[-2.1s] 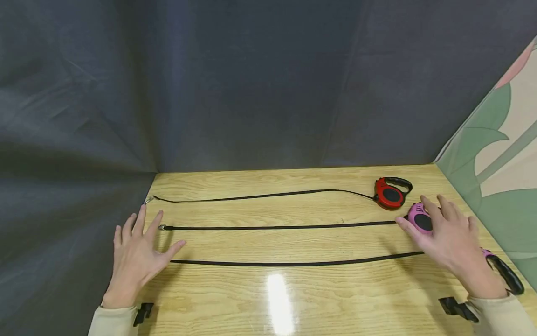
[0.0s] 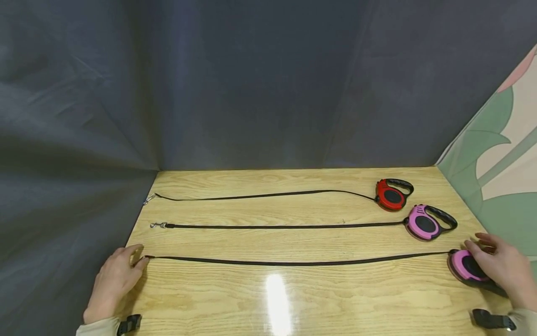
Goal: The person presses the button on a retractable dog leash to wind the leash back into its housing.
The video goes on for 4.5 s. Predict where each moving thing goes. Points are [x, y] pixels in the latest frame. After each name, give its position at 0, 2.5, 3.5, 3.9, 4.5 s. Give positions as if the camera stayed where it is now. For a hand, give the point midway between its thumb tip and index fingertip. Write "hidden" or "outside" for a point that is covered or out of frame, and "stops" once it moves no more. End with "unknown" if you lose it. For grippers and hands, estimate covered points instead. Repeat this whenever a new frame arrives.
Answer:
pink retractable dog leash: [470, 266] [479, 263] [465, 247] [457, 251] [464, 250]
left hand: [151, 251] [145, 265] [149, 258] [147, 252] [146, 248]
right hand: [482, 238] [512, 258] [496, 239] [493, 251] [482, 243]

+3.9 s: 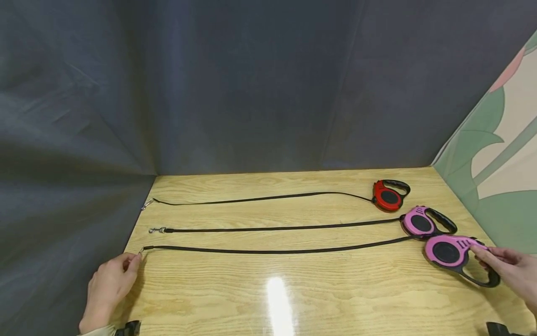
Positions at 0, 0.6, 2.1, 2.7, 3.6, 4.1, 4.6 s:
pink retractable dog leash: [449, 252] [450, 248] [471, 263] [457, 258] [453, 251] [450, 251] [446, 252]
left hand: [145, 257] [144, 253] [126, 251] [132, 251] stops
right hand: [490, 250] [479, 242] [502, 252] [494, 250] [487, 243] [484, 243] [480, 244]

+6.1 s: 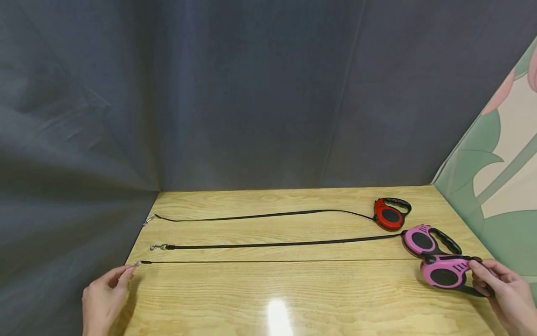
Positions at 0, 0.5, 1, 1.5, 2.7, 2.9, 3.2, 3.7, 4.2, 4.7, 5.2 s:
pink retractable dog leash: [446, 273] [441, 273] [439, 270] [439, 271] [437, 272] [436, 272] [436, 273] [435, 273] [433, 274] stops
left hand: [135, 268] [135, 268] [137, 267] [140, 267] [142, 268] [142, 268] [143, 268] [144, 268] [145, 268] [146, 268] [149, 267]
right hand: [481, 268] [474, 265] [474, 263] [474, 262] [470, 264] [470, 264] [470, 264] [468, 265] [467, 265] stops

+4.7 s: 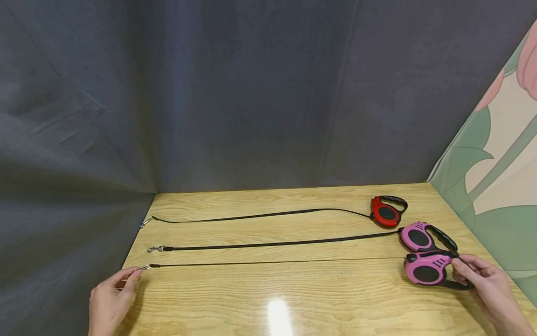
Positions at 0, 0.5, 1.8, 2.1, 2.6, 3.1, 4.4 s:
pink retractable dog leash: [428, 271] [425, 271] [421, 270] [420, 270] [419, 270] [418, 269] [415, 270]
right hand: [460, 261] [458, 261] [453, 259] [451, 258] [450, 258] [449, 258] [444, 259]

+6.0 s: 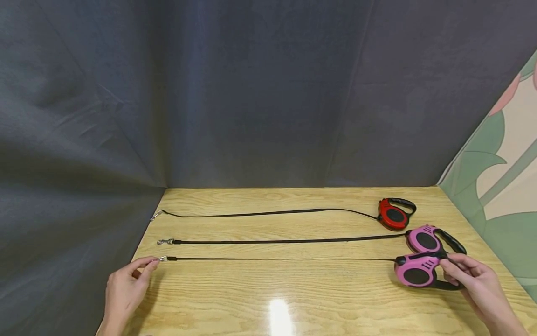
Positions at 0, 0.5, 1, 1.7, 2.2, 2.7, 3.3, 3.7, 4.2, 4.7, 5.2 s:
pink retractable dog leash: [417, 273] [414, 273] [413, 273] [412, 272] [409, 272] [408, 272] [407, 272] [407, 272] [404, 272] stops
right hand: [449, 262] [445, 261] [443, 261] [442, 260] [439, 260] [437, 259] [436, 260] [435, 259] [433, 259] [430, 259] [429, 259]

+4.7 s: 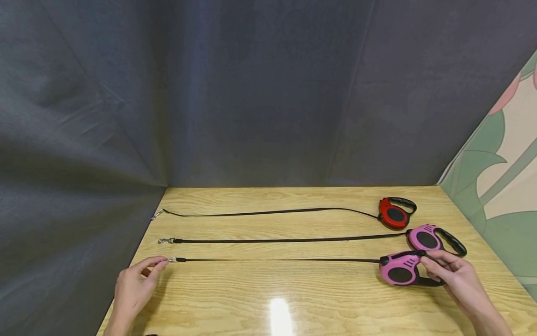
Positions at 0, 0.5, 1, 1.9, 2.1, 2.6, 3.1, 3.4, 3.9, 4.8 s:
pink retractable dog leash: [401, 272] [400, 272] [398, 272] [396, 273] [396, 272] [390, 272] [387, 271] [385, 271] [382, 272] [380, 272]
left hand: [173, 260] [173, 261] [174, 261] [177, 261] [177, 261] [178, 261] [179, 261] [179, 262] [181, 262] [184, 262]
right hand: [430, 258] [429, 259] [426, 259] [423, 260] [423, 259] [418, 258] [414, 257] [412, 257] [408, 258] [405, 258]

